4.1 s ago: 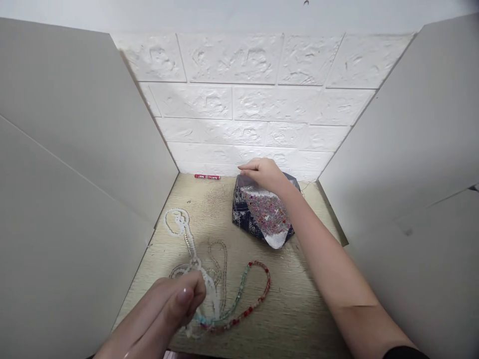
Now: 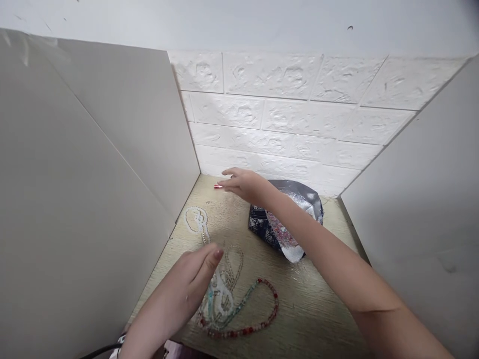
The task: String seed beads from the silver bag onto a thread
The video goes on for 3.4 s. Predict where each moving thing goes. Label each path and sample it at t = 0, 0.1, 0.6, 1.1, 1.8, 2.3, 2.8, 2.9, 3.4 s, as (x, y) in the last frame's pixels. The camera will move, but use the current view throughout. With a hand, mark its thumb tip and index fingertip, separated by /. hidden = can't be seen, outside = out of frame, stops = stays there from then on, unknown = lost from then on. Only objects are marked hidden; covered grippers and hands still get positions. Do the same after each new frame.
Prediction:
bunch of beaded strands on clear thread: (231, 307) (231, 304) (231, 300) (233, 299) (237, 297) (234, 301) (230, 305) (229, 308) (232, 303)
left hand: (225, 250)/(212, 276) (224, 235)/(212, 260) (228, 221)/(231, 235) (235, 227)/(237, 230) (238, 231)/(227, 250) unknown
right hand: (227, 187)/(218, 187) (224, 194)/(215, 194) (226, 216)/(212, 218) (223, 220)/(215, 225) (226, 213)/(217, 211) (229, 185)/(228, 185) (229, 182)/(223, 178) (227, 189)/(219, 186) (217, 224)/(211, 221)

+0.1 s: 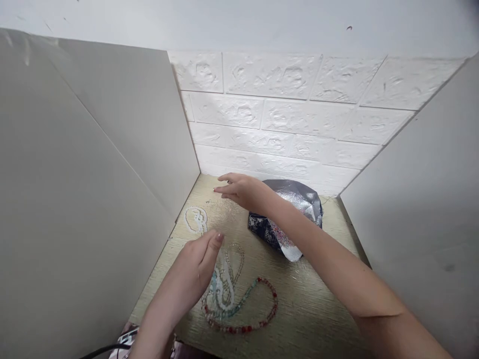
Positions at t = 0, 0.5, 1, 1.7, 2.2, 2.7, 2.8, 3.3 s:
left hand: (224, 234)/(212, 259) (228, 221)/(231, 235) (235, 226)/(237, 229) (238, 230)/(227, 250) unknown
right hand: (224, 194)/(215, 194) (226, 215)/(212, 217) (223, 219)/(215, 224) (226, 213)/(217, 210) (229, 185)/(228, 185) (229, 182)/(223, 178) (227, 189)/(220, 185) (217, 223)/(211, 221)

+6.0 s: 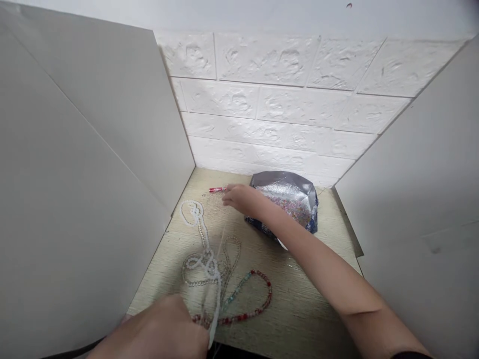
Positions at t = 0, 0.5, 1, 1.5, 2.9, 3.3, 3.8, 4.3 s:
bunch of beaded strands on clear thread: hidden hidden (228, 293) (227, 294) (227, 288) (222, 287) (228, 279) (231, 273)
right hand: (224, 203)/(227, 209) (217, 194)/(214, 189) (209, 209)/(207, 206) (208, 208)/(207, 204) (219, 205)/(218, 209) (232, 209)/(231, 211) (256, 202)/(254, 203) (271, 172)/(267, 174)

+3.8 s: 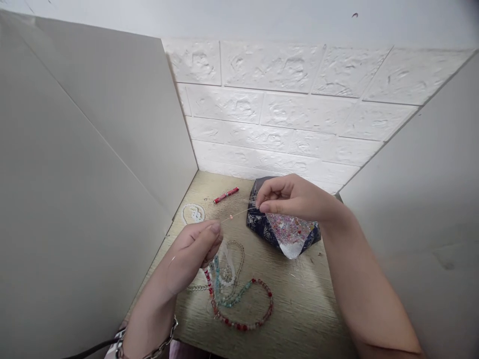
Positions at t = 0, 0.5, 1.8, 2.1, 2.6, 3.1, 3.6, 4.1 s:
left hand: (218, 224)/(205, 252) (227, 215)/(214, 236) (225, 200)/(225, 215) (226, 199)/(229, 212) (224, 204)/(225, 217) (236, 206)/(239, 204) (241, 213)/(240, 214) (235, 207)/(234, 217)
right hand: (259, 210)/(256, 211) (274, 179)/(270, 181) (258, 201)/(256, 206) (259, 200)/(258, 204) (259, 202)/(254, 205) (250, 207)/(245, 211) (242, 209)/(244, 218) (236, 214)/(234, 217)

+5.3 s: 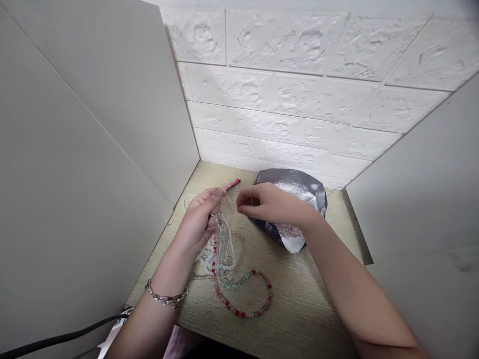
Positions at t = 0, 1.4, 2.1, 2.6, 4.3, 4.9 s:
bunch of beaded strands on clear thread: (226, 274) (224, 269) (224, 271) (224, 270) (221, 266) (225, 270)
left hand: (224, 189)/(224, 195) (190, 188)/(194, 197) (184, 203)/(186, 208) (189, 183)/(194, 191) (173, 180)/(177, 197) (220, 188)/(222, 206)
right hand: (244, 211)/(240, 215) (266, 191)/(266, 159) (376, 130)/(373, 128) (402, 125)/(391, 124) unknown

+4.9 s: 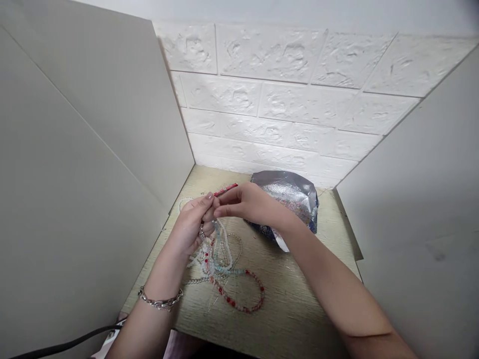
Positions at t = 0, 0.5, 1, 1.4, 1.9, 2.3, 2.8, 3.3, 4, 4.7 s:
left hand: (214, 192)/(216, 209) (207, 192)/(205, 210) (200, 188)/(201, 204) (202, 188)/(202, 204) (202, 188)/(203, 204) (201, 188)/(202, 204) (195, 188)/(196, 203) (191, 186)/(194, 200) (164, 185)/(170, 199) (167, 186)/(173, 200)
right hand: (215, 217)/(216, 218) (247, 192)/(243, 195) unknown

